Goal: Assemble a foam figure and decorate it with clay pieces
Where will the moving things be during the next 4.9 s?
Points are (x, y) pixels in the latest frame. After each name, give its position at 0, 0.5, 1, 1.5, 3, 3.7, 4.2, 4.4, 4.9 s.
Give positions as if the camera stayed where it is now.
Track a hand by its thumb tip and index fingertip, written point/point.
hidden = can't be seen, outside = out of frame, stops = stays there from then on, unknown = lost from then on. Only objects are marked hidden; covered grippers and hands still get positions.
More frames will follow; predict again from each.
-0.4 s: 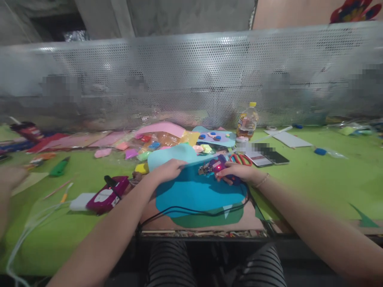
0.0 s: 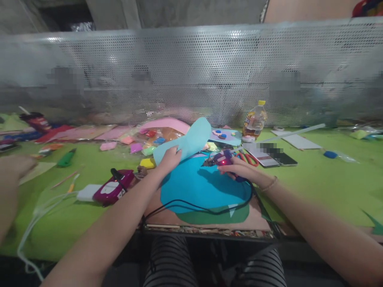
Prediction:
dark blue hot glue gun: (223, 160) (219, 162) (218, 163) (219, 166) (256, 138) (255, 139) (246, 144) (240, 149) (233, 153)
light blue oval foam piece: (193, 141) (195, 143) (197, 144) (198, 144) (213, 163) (218, 175) (218, 176) stops
light blue wavy foam piece: (166, 151) (167, 150) (167, 151) (168, 151) (176, 155) (176, 160) (176, 164) stops
left hand: (181, 150)/(183, 150) (184, 151)/(186, 153) (185, 152)/(187, 153) (185, 153)/(187, 155) (196, 173)/(191, 176) (196, 187)/(191, 192) (196, 191)/(192, 195) (193, 189)/(191, 195) (191, 193)/(189, 198)
right hand: (218, 169)/(223, 175) (213, 169)/(223, 175) (211, 170)/(223, 176) (215, 175)/(229, 177) (253, 146)/(252, 151) (253, 147)/(251, 154) (244, 151)/(242, 157) (236, 155)/(237, 161) (229, 158)/(231, 165)

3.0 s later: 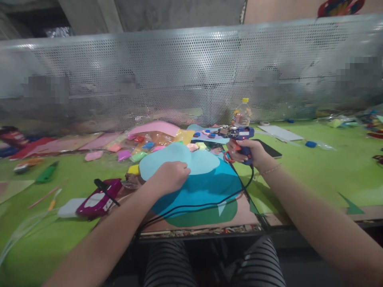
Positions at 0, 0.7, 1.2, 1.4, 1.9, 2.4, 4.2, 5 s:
dark blue hot glue gun: (239, 136) (238, 137) (231, 142) (226, 148) (221, 151) (233, 141) (247, 132) (250, 135)
light blue oval foam piece: (200, 163) (205, 175) (206, 176) (207, 177) (206, 179) (207, 179) (201, 181) (200, 180)
light blue wavy foam piece: (164, 159) (165, 164) (165, 167) (165, 167) (165, 168) (165, 167) hidden (154, 147)
left hand: (185, 175)/(181, 179) (186, 190)/(181, 195) (186, 193)/(182, 198) (183, 191)/(181, 198) (181, 196)/(180, 202) (191, 188)/(187, 191) unknown
right hand: (236, 143)/(237, 148) (236, 145)/(235, 151) (229, 149)/(228, 155) (223, 154)/(224, 159) (217, 157)/(220, 164) (230, 147)/(229, 153) (247, 136)/(245, 140) (252, 141)/(250, 148)

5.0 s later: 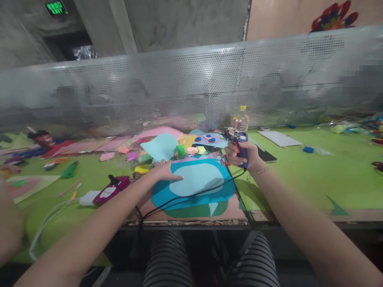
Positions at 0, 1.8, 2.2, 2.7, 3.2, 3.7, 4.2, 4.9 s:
dark blue hot glue gun: (239, 140) (236, 143) (232, 146) (228, 148) (218, 155) (221, 151) (218, 161) (206, 166)
light blue oval foam piece: (197, 179) hidden (204, 164) (203, 164) (199, 164) (198, 160) (198, 155) (201, 155)
large turquoise foam piece: (194, 187) hidden (201, 172) (201, 172) (196, 175) stops
right hand: (240, 145)/(239, 151) (229, 146)/(229, 152) (227, 151)/(226, 157) (223, 154)/(224, 160) (215, 159)/(217, 166) (216, 154)/(217, 161) (215, 169)/(216, 174) (201, 173)/(204, 175)

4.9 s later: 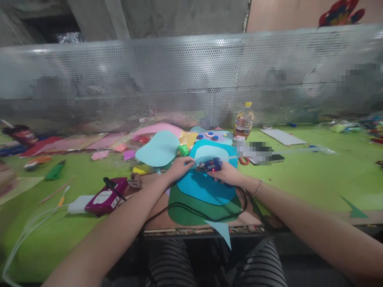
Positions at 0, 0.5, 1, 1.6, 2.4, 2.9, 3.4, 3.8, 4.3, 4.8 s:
right hand: (208, 174)/(210, 175) (208, 174)/(213, 176) (207, 174)/(210, 176) (207, 174)/(209, 174) (211, 177)/(215, 180) (212, 179)/(217, 178) (214, 175)/(217, 177) (212, 178)/(213, 178) (217, 177)/(219, 174) (215, 177)/(219, 179)

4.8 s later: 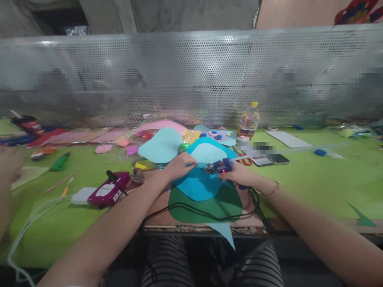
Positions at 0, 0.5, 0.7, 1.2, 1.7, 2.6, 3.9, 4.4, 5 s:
dark blue hot glue gun: (221, 167) (222, 167) (225, 166) (224, 163) (228, 162) hidden (239, 150) (230, 161) (218, 170)
left hand: (196, 166)/(197, 167) (195, 165)/(197, 169) (195, 165)/(196, 168) (197, 165)/(199, 164) (196, 166)/(196, 168) (200, 168)/(200, 170) (200, 183)/(204, 172) (198, 171)/(199, 174) (197, 168)/(196, 171)
right hand: (217, 176)/(221, 178) (222, 178)/(228, 176) (224, 176)/(230, 175) (221, 173)/(229, 178) (231, 173)/(234, 173) unknown

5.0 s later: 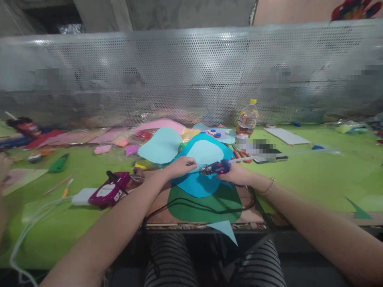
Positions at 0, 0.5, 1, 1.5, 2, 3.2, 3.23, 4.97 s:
dark blue hot glue gun: (218, 167) (230, 161) (242, 146) (243, 144) (234, 151) (231, 159) (231, 159) (236, 168)
light blue oval foam piece: (204, 155) (205, 155) (204, 157) (202, 157) (203, 158) (207, 161) (207, 161) (210, 163)
left hand: (197, 167)/(197, 169) (197, 168)/(197, 170) (205, 173)/(207, 170) (210, 180)/(211, 167) (200, 171)/(193, 160) (204, 176)/(203, 179) (203, 176)/(203, 179) (202, 181)/(200, 184)
right hand: (219, 177)/(222, 177) (230, 172)/(236, 173) (235, 153)/(238, 157) (235, 151)/(239, 154) (230, 159)/(234, 162) (228, 169)/(231, 172) (229, 171)/(232, 175) (237, 180)/(238, 179)

